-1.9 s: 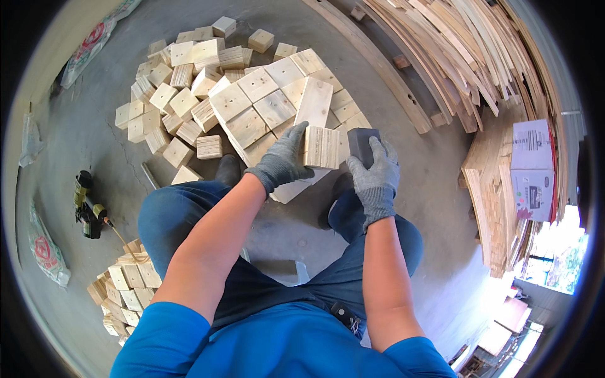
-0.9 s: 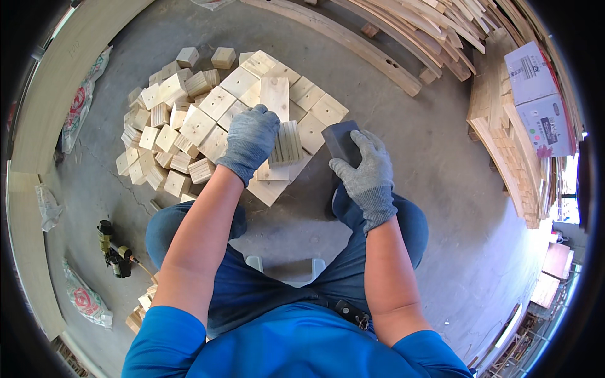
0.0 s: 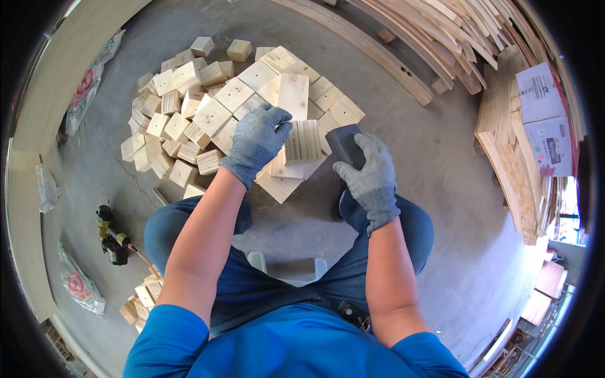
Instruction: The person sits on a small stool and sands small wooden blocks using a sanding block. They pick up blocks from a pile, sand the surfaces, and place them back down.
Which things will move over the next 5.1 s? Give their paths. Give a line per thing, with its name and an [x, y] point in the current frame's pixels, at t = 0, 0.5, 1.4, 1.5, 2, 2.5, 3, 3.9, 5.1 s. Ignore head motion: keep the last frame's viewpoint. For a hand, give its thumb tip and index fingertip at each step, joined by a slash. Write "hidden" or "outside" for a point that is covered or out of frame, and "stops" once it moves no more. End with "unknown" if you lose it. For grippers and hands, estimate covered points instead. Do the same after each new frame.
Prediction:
dark sanding block: [345, 145] [343, 140] [304, 119] [300, 145] [300, 104] [382, 122] [379, 130] [380, 121] [293, 127]
small layered wooden block: [302, 141] [301, 141] [299, 144] [297, 137] [304, 141] [304, 141] [302, 139] [294, 131] [292, 152]
left hand: [287, 126]/[284, 120] [269, 154]/[266, 109] [302, 168]/[288, 123] [305, 168]/[290, 125] [304, 166]/[288, 125] [301, 171]/[282, 119] [296, 165]/[291, 110] [292, 166]/[298, 135] [304, 169]/[282, 124]
right hand: [340, 166]/[359, 137] [338, 161]/[358, 134] [303, 141]/[310, 110] [301, 169]/[305, 135] [301, 124]/[306, 94] [377, 141]/[394, 115] [375, 136]/[391, 121] [371, 133]/[392, 116] [294, 151]/[300, 116]

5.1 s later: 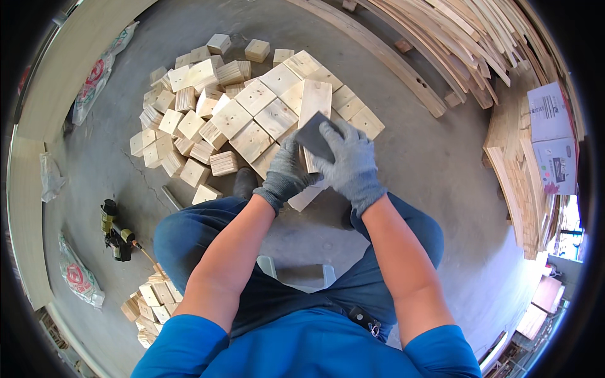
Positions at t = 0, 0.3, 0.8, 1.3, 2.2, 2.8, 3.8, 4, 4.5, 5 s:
dark sanding block: [318, 136] [317, 122] [315, 146] [331, 155] [328, 144] [320, 125] [440, 187] [451, 190] [464, 210] [464, 211]
small layered wooden block: [312, 160] [313, 155] [309, 161] [314, 148] [314, 156] [313, 154] [345, 179] [366, 225] [361, 215] [367, 168]
left hand: [322, 177]/[303, 131] [322, 178]/[304, 132] [322, 176]/[303, 132] [325, 174]/[307, 132] [324, 178]/[306, 132] [321, 179]/[305, 132] [341, 190]/[323, 141] [350, 229]/[343, 187] [350, 225]/[338, 200] [355, 182]/[344, 156]
right hand: [317, 160]/[325, 125] [316, 144]/[326, 112] [316, 170]/[322, 135] [329, 177]/[337, 143] [326, 168]/[339, 132] [320, 148]/[329, 114] [436, 190]/[449, 178] [450, 191]/[459, 178] [467, 212]/[467, 197] [467, 216]/[463, 207]

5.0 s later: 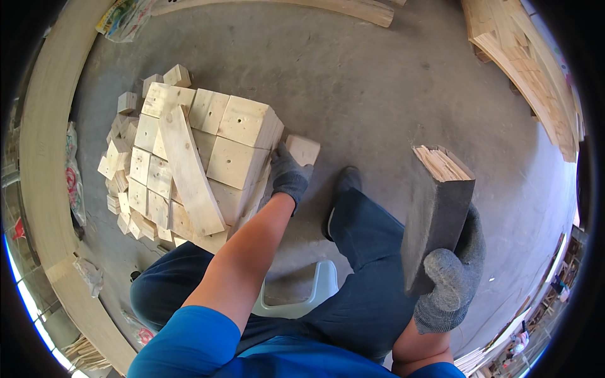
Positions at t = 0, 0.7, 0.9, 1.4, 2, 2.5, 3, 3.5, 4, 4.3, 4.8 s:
dark sanding block: [437, 215] [405, 196] [405, 193] [401, 307] [439, 320] [426, 323] [424, 335] [422, 330] [421, 326] [422, 316] [423, 309]
left hand: [309, 165]/[280, 143] [295, 249]/[289, 226] [285, 252]/[278, 226] [271, 292]/[264, 265] [274, 285]/[267, 259] [279, 295]/[266, 273] [275, 284]/[270, 258] stops
right hand: [425, 252]/[444, 189] [395, 209]/[423, 164] [390, 207]/[413, 167] [390, 327]/[417, 279] [431, 336]/[458, 298] [414, 339]/[443, 301] [414, 349]/[444, 316] [414, 343]/[442, 309] [410, 340]/[440, 304] [414, 330]/[442, 294] [414, 322]/[439, 287]

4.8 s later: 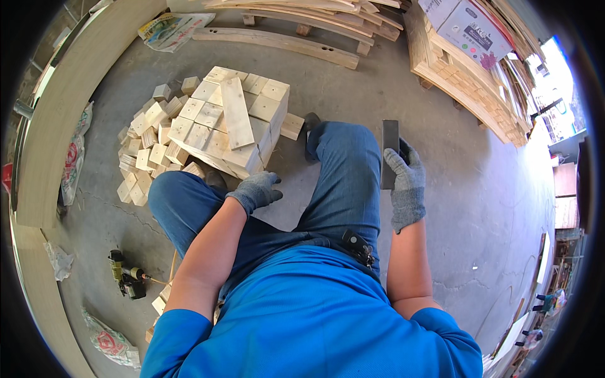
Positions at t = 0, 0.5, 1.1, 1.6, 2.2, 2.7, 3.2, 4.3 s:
dark sanding block: [390, 152] [389, 152] [394, 149] [370, 112] [375, 93] [379, 92] [360, 92] [371, 99]
small layered wooden block: [194, 170] [194, 170] [194, 170] [194, 170] [194, 170] [194, 170] hidden [138, 132]
left hand: [280, 196]/[276, 180] [279, 195]/[276, 180] [277, 196]/[275, 180] [278, 192]/[276, 182] [164, 124]/[160, 118] [196, 188]/[186, 170] [195, 189]/[189, 180] [138, 147]/[123, 136]
right hand: [387, 151]/[394, 140] [386, 151]/[393, 139] [390, 149]/[397, 136] [391, 112]/[370, 100] [387, 89]/[375, 84] [383, 87]/[379, 82] [364, 86]/[361, 88] [376, 94]/[367, 97]

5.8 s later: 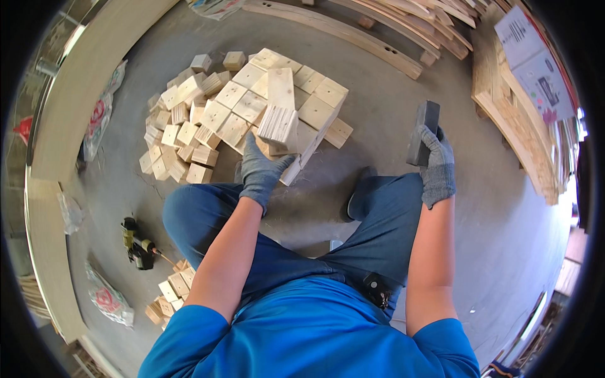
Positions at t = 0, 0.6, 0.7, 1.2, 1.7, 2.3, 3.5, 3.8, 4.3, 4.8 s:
dark sanding block: [423, 132] [317, 123] [306, 122] [278, 138] [280, 97] [277, 104] [281, 138] [269, 124] [276, 144] [285, 90]
small layered wooden block: [279, 128] [288, 124] [288, 125] [290, 119] [282, 132] [281, 136] [284, 124] [275, 135] [284, 123] [283, 130]
left hand: [294, 155]/[252, 132] [301, 139]/[270, 125] [299, 136]/[273, 123] [284, 135]/[283, 130] [298, 137]/[287, 133] [297, 138]/[288, 133] [289, 136]/[288, 133] [283, 136]/[284, 132] [267, 137]/[279, 129] [295, 139]/[289, 135]
right hand: [420, 127]/[422, 119] [306, 144]/[329, 106] [297, 145]/[318, 103] [281, 160]/[276, 125] [279, 110]/[284, 83] [279, 120]/[279, 92] [285, 160]/[281, 126] [274, 144]/[267, 113] [278, 165]/[274, 134] [287, 105]/[288, 80]

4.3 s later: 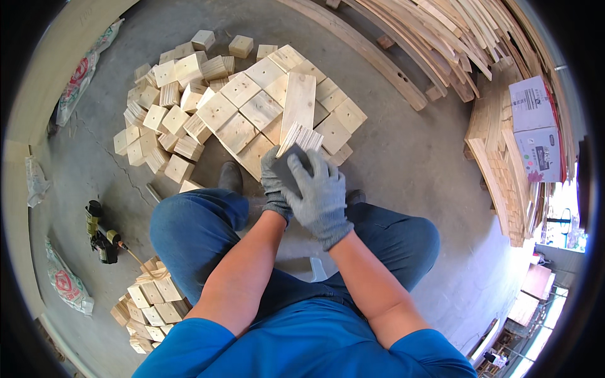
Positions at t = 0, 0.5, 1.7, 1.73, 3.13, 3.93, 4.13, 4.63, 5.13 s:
dark sanding block: [292, 167] [310, 105] [324, 128] [324, 129] [349, 181] [343, 210] [346, 202] [344, 197] [347, 192]
small layered wooden block: [300, 142] [297, 149] [295, 149] [295, 149] [296, 185] [300, 204] [308, 204] [309, 203] [279, 153]
left hand: [275, 151]/[290, 145] [306, 160]/[299, 154] [302, 160]/[297, 153] [302, 160]/[297, 153] [295, 208]/[280, 160] [299, 227]/[292, 180] [302, 226]/[293, 177] [301, 226]/[293, 176] [289, 168]/[256, 135]
right hand: [289, 190]/[293, 157] [308, 123]/[316, 95] [326, 146]/[328, 119] [327, 143]/[329, 119] [345, 201]/[357, 167] [334, 230]/[346, 195] [339, 220]/[354, 192] [337, 212]/[350, 185] [342, 208]/[356, 184]

